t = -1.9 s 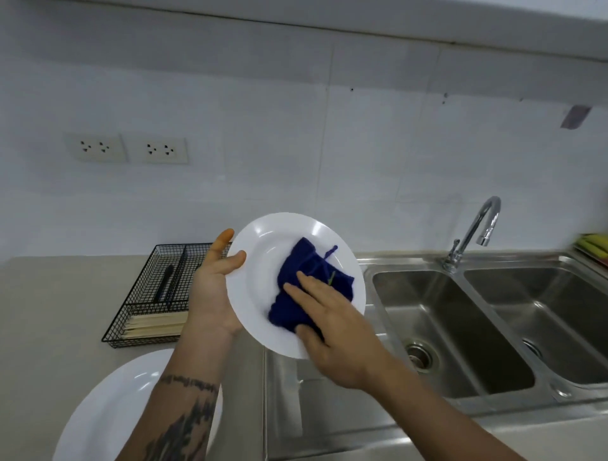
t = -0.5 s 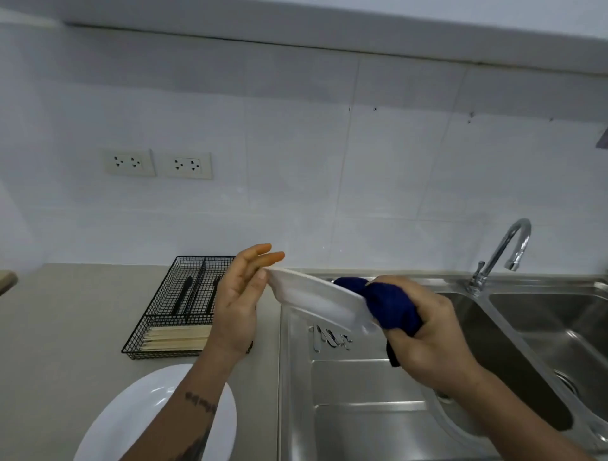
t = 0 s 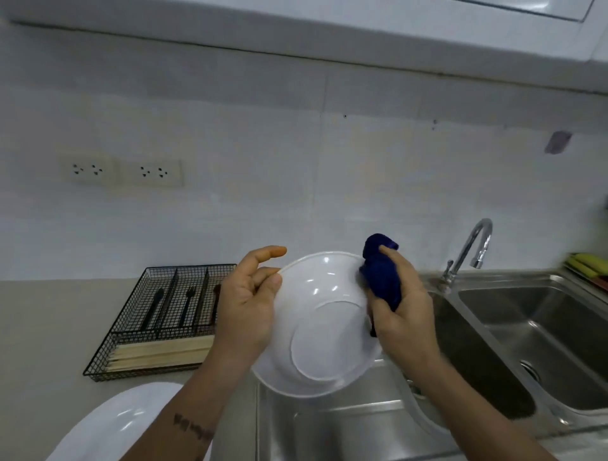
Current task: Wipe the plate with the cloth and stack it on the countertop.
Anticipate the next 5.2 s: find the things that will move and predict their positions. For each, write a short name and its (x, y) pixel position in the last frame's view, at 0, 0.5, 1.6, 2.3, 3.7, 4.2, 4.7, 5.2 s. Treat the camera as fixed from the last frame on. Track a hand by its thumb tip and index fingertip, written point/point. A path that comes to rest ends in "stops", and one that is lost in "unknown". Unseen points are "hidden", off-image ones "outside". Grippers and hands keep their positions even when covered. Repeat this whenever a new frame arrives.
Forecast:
white plate: (317, 325) (305, 335) (318, 328) (311, 301) (347, 279) (323, 286) (323, 288) (315, 295)
dark blue cloth: (381, 276) (327, 295) (349, 311) (333, 295) (359, 307) (357, 292) (360, 301) (344, 270)
left hand: (274, 277)/(285, 251) (280, 287)/(288, 259) (276, 283)/(277, 258) (255, 273)/(251, 252) (296, 256)/(291, 220) (283, 255)/(275, 218) (284, 267)/(281, 232) (297, 249)/(301, 213)
right hand: (370, 286)/(377, 246) (327, 319)/(323, 270) (342, 307)/(362, 257) (321, 284)/(337, 234) (329, 326)/(349, 274) (361, 247)/(359, 223) (370, 259)/(368, 237) (338, 243)/(332, 208)

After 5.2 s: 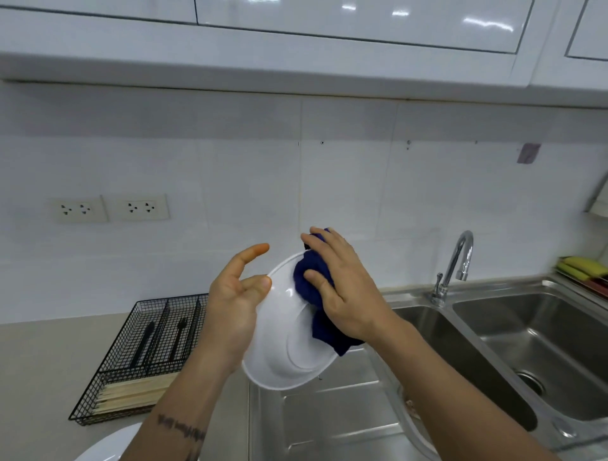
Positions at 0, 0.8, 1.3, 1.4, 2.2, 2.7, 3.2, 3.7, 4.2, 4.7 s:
white plate: (293, 321) (275, 289) (268, 314) (274, 331) (290, 376) outside outside outside outside outside
white plate: (112, 447) (112, 447) (112, 447) (112, 447) (112, 447) (112, 447) (112, 447) (112, 447) (112, 447) outside
dark blue cloth: (321, 295) (316, 309) (326, 364) (336, 364) (296, 356) outside (249, 453) (267, 452) (284, 446) (284, 446)
left hand: (272, 277)/(273, 242) (251, 281)/(245, 261) (222, 322)/(201, 287) (225, 326)/(207, 293) (240, 347)/(231, 315) (135, 452)/(119, 427) outside outside outside outside
right hand: (312, 268)/(306, 235) (317, 293)/(302, 276) (314, 355)/(294, 333) (327, 349)/(309, 327) (275, 377)/(279, 327) outside/(189, 460) (240, 460)/(223, 436) outside/(247, 447) (179, 441)/(183, 409) outside/(173, 432)

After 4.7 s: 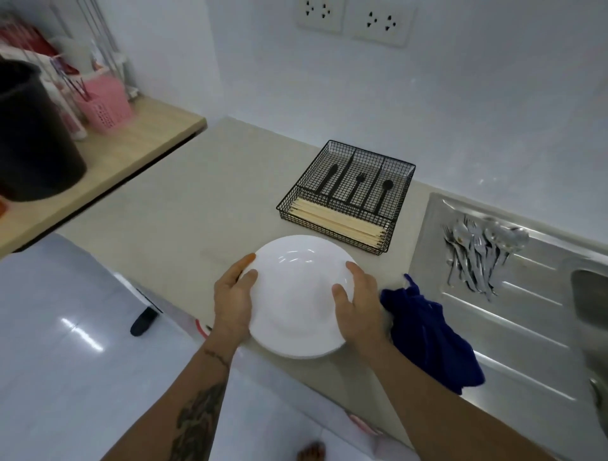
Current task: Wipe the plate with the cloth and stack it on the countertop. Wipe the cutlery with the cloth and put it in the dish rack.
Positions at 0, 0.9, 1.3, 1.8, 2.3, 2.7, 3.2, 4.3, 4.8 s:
white plate: (300, 295) (239, 209) (227, 170) (257, 166) (269, 156) (268, 149) (264, 144) stops
white plate: (300, 355) (166, 236) (170, 176) (228, 176) (250, 175) (253, 175) (257, 170) stops
dark blue cloth: (430, 337) (430, 337) (430, 337) (430, 337) (430, 337) (430, 337) (430, 337) (490, 326) (531, 326)
left hand: (254, 274)/(254, 258) (186, 175)/(192, 161) (186, 133)/(194, 123) (226, 137)/(234, 131) (239, 129)/(248, 123) (241, 125)/(248, 117) (302, 177)/(311, 171) (443, 287)/(463, 285) (474, 263)/(481, 270)
right hand: (339, 283)/(348, 261) (269, 197)/(285, 180) (250, 161)/(266, 151) (276, 153)/(289, 148) (286, 142)/(301, 136) (283, 140)/(301, 132) (357, 223)/(368, 210) (497, 338)/(519, 317) (515, 326)/(540, 305)

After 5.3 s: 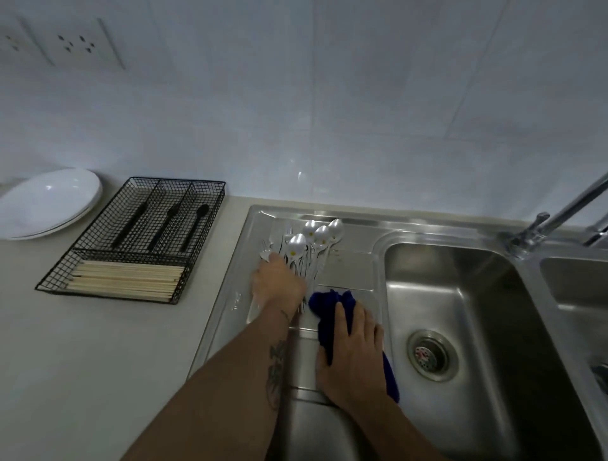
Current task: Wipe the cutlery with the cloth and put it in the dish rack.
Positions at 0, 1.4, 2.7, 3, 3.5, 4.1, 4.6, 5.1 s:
dark blue cloth: (342, 328) (230, 343) (196, 346) (181, 348) (209, 342) (194, 323) (213, 359) (216, 342)
metal spoon: (269, 266) (207, 319) (197, 325) (202, 322) (231, 316) (212, 343) (230, 305) (226, 306)
left hand: (295, 281)/(282, 267) (215, 321)/(219, 291) (203, 319)/(198, 294) (208, 319)/(210, 293) (211, 330)/(228, 297) (242, 307)/(240, 283) (225, 293)/(227, 291) (218, 298)/(222, 277)
right hand: (321, 348)/(341, 304) (248, 345)/(250, 298) (247, 346)/(240, 295) (247, 350)/(241, 293) (264, 349)/(269, 297) (267, 332)/(278, 277) (259, 364)/(262, 306) (271, 348)/(275, 298)

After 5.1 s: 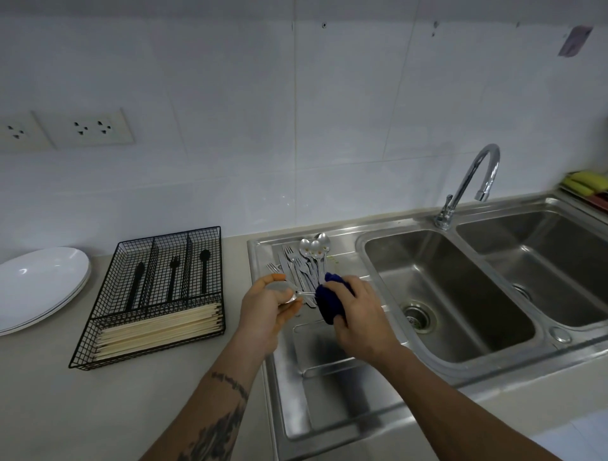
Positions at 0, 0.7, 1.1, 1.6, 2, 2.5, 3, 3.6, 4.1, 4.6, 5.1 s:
dark blue cloth: (332, 299) (323, 292) (330, 303) (319, 306) (306, 307) (304, 299) (318, 296) (366, 293) (370, 306) (373, 311) (363, 287)
metal spoon: (304, 294) (294, 302) (295, 299) (290, 298) (274, 296) (199, 275) (209, 256) (207, 268) stops
metal spoon: (317, 260) (317, 260) (317, 260) (317, 260) (317, 260) (317, 260) (317, 260) (319, 257) (324, 259) (327, 265) (320, 285)
left hand: (289, 295)/(287, 279) (285, 295)/(296, 291) (276, 294)/(280, 287) (270, 292)/(272, 285) (262, 296)/(261, 289) (199, 251)/(207, 261) (208, 260)/(211, 263) (317, 271)/(319, 269) (333, 265)/(319, 266) (328, 280)/(323, 275) (312, 298)/(311, 294)
right hand: (339, 319)/(328, 284) (319, 317)/(309, 278) (324, 330)/(313, 286) (322, 334)/(309, 289) (315, 334)/(302, 291) (315, 319)/(302, 284) (333, 307)/(323, 275) (381, 302)/(371, 271) (361, 333)/(352, 293) (375, 334)/(358, 301) (364, 305)/(358, 272)

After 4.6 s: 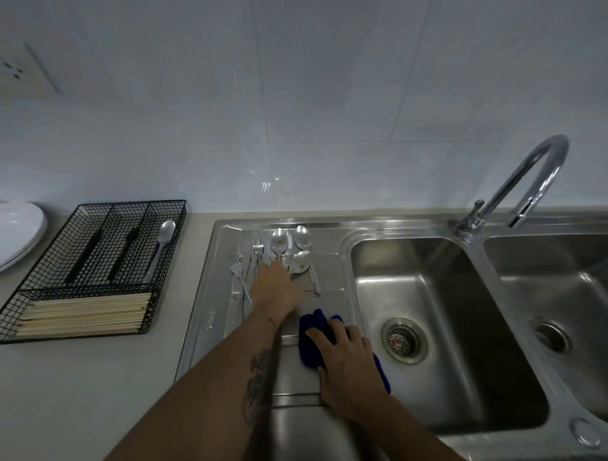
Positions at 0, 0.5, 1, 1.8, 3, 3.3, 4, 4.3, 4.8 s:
dark blue cloth: (325, 342) (307, 316) (253, 330) (216, 332) (205, 348) (222, 359) (195, 343) (207, 346) (215, 349)
metal spoon: (292, 269) (265, 297) (207, 325) (162, 332) (182, 350) (187, 352) (174, 347) (180, 356) (190, 351)
left hand: (288, 288)/(284, 280) (250, 312)/(252, 306) (210, 331)/(215, 319) (159, 335)/(152, 327) (175, 344)/(175, 318) (171, 356)/(170, 326) (174, 347)/(160, 327) (173, 358)/(171, 333) (178, 354)/(179, 328)
right hand: (319, 371)/(309, 326) (303, 341)/(305, 296) (247, 380)/(241, 315) (212, 371)/(199, 308) (205, 378)/(184, 325) (237, 354)/(226, 304) (192, 374)/(182, 322) (211, 374)/(199, 321) (223, 381)/(215, 325)

